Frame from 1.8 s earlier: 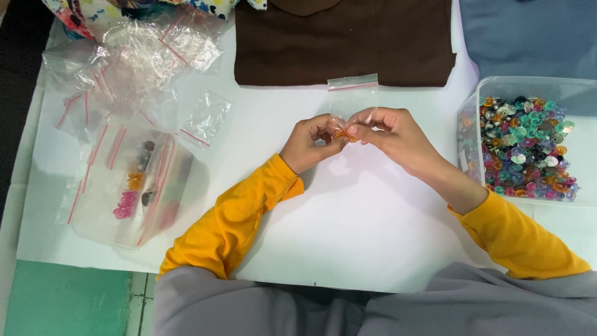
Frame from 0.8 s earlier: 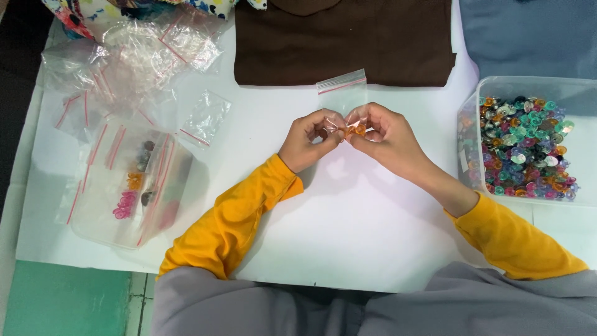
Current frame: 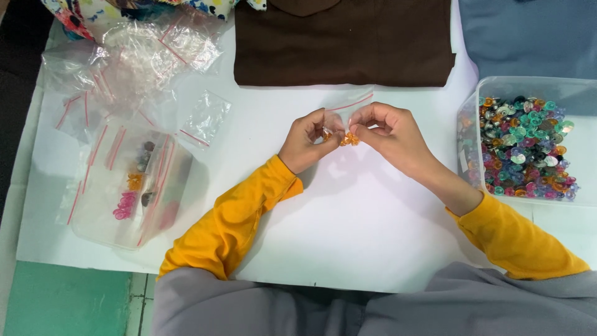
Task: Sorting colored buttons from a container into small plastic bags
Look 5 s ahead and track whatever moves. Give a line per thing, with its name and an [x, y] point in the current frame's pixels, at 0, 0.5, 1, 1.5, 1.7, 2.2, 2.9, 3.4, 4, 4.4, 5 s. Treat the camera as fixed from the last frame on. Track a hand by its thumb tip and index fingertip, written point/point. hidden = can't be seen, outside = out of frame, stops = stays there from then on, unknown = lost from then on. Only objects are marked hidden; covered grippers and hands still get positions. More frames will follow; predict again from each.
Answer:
small zip bag of orange buttons: [348, 119] [351, 114] [353, 106] [354, 113] [354, 114] [342, 131] [342, 131] [342, 134] [341, 129] [341, 126] [342, 131]
left hand: [342, 137]/[343, 129] [344, 130]/[341, 120] [333, 117]/[338, 108] [344, 130]/[341, 115] [339, 128]/[341, 119] [336, 118]/[335, 123] [335, 116]/[332, 121] [339, 117]/[344, 127] [332, 112]/[331, 117] [328, 108]/[327, 119] [341, 124]/[338, 127]
right hand: [354, 131]/[349, 126] [352, 134]/[350, 122] [358, 127]/[359, 112] [358, 131]/[355, 116] [361, 116]/[357, 110] [362, 119]/[362, 117] [357, 117]/[356, 118] [348, 122]/[347, 120] [360, 113]/[354, 120] [361, 113]/[357, 120] [347, 122]/[346, 124]

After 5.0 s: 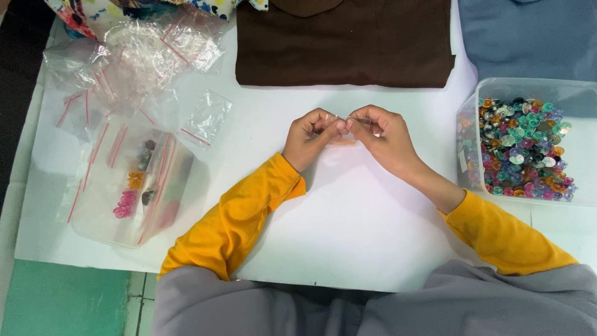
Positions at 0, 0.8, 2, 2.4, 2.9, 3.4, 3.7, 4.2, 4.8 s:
small zip bag of orange buttons: [342, 132] [343, 131] [343, 131] [352, 124] [357, 129] [280, 139] [148, 159] [98, 194] [137, 185]
left hand: [341, 125]/[338, 128] [338, 120]/[338, 117] [332, 114]/[331, 123] [341, 127]/[344, 124] [350, 137]/[351, 130] [277, 158]/[272, 153] [162, 183]/[152, 184] [113, 214]/[102, 222] [134, 205]/[131, 202]
right hand: [347, 122]/[346, 125] [356, 120]/[356, 122] [353, 131]/[350, 131] [368, 114]/[362, 116] [356, 146]/[354, 137] [288, 157]/[284, 152] [166, 174]/[163, 165] [114, 194]/[112, 189] [145, 180]/[138, 179]

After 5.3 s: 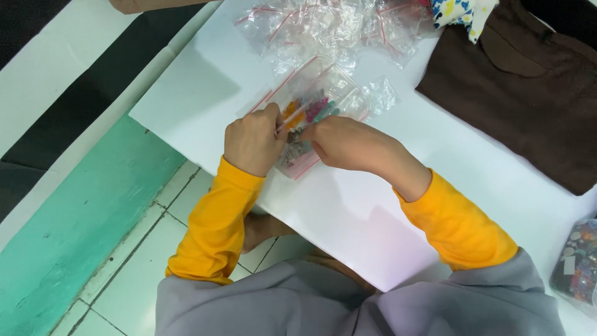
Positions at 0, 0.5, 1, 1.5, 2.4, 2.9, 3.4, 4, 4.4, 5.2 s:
small zip bag of orange buttons: [296, 119] [297, 122] [308, 127] [311, 132] [318, 130] [319, 133] [319, 137] stops
left hand: [278, 129]/[274, 127] [284, 135]/[277, 134] [289, 138]/[290, 135] [301, 144]/[299, 142] [301, 142]/[326, 128] [307, 151]/[315, 137] [310, 155]/[325, 140] [308, 157]/[322, 145] [305, 158]/[327, 140] [307, 157]/[324, 139]
right hand: [318, 144]/[314, 151] [319, 144]/[342, 159] [345, 146]/[332, 146] [338, 147]/[322, 131] [360, 126]/[359, 143] [355, 154]/[339, 141] [351, 159]/[321, 125] [352, 142]/[339, 144] [360, 136]/[342, 141] [354, 133]/[341, 137]

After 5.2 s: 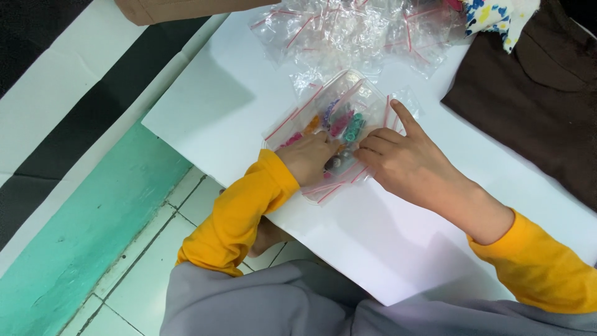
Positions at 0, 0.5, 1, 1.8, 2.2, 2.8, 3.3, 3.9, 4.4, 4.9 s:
left hand: [322, 169]/[339, 149] [346, 174]/[335, 166] [370, 168]/[360, 130] [401, 185]/[403, 157] [473, 210]/[483, 183] outside [571, 282]/outside outside outside outside
right hand: [375, 152]/[360, 155] [387, 156]/[371, 130] [394, 164]/[389, 131] [424, 193]/[438, 158] [492, 224]/[507, 199] [588, 322]/[584, 296] outside outside outside outside

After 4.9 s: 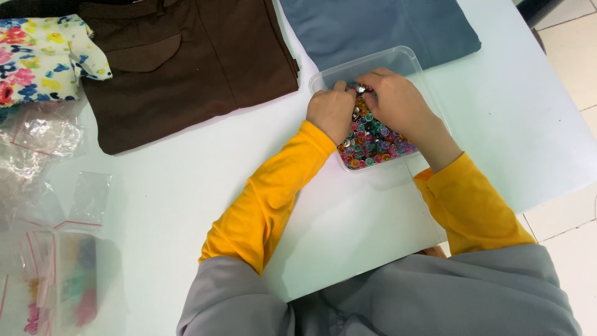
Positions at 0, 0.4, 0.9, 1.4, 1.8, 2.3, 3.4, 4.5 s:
brown button: hidden hidden [356, 91] [313, 88] [245, 147] [258, 154] [252, 151] [259, 151]
pale green button: hidden hidden [371, 100] [358, 77] [282, 154] [288, 142] [274, 140] [274, 140]
left hand: [343, 113]/[348, 101] [352, 97]/[355, 87] [353, 90]/[359, 87] [311, 96]/[319, 85] [243, 149]/[243, 144] [259, 158]/[260, 151] [258, 154]/[254, 148] [361, 144]/[356, 111]
right hand: [365, 94]/[359, 83] [365, 99]/[361, 93] [368, 104]/[367, 90] [350, 82]/[351, 81] [273, 158]/[268, 159] [275, 144]/[275, 143] [275, 149]/[272, 141] [369, 146]/[368, 91]

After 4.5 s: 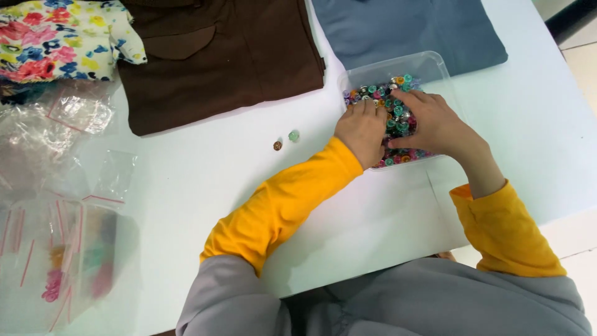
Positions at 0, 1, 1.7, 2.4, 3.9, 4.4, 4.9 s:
left hand: [381, 146]/[380, 113] [388, 137]/[396, 99] [380, 121]/[384, 109] [392, 103]/[405, 96] [397, 90]/[401, 82] [387, 100]/[398, 94] [390, 104]/[399, 96]
right hand: [390, 148]/[393, 95] [411, 115]/[405, 107] [408, 120]/[403, 102] [422, 105]/[413, 90] [431, 77]/[426, 70] [408, 100]/[403, 98] [427, 109]/[415, 97]

